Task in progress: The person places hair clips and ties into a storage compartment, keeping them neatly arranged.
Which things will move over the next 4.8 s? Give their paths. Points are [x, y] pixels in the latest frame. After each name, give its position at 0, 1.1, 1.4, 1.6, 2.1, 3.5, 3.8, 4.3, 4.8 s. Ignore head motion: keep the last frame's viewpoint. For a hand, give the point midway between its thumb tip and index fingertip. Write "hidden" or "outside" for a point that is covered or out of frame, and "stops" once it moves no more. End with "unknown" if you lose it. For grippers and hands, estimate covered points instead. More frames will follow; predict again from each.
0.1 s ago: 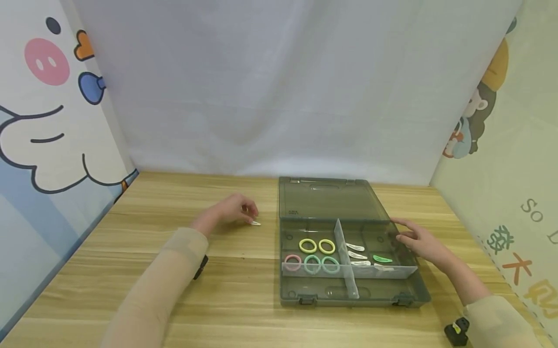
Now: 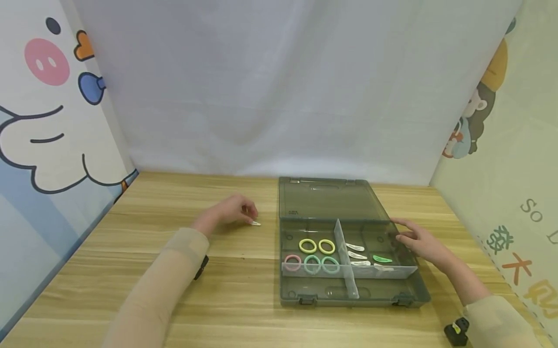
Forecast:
white hair clip: [254, 222] [255, 221] [255, 218] [256, 216] [262, 211] [306, 195] [321, 192] [342, 192] [362, 204]
left hand: [253, 218] [253, 218] [255, 215] [256, 213] [261, 209] [302, 194] [316, 191] [336, 191] [356, 201]

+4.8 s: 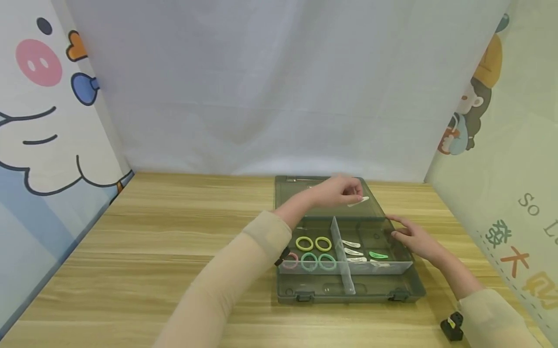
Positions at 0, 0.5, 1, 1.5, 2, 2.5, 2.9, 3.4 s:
white hair clip: [358, 201] [371, 218] [375, 234] [379, 242] [377, 246] stops
left hand: [352, 199] [366, 214] [368, 230] [372, 238] [370, 242] [368, 243] [371, 237] unknown

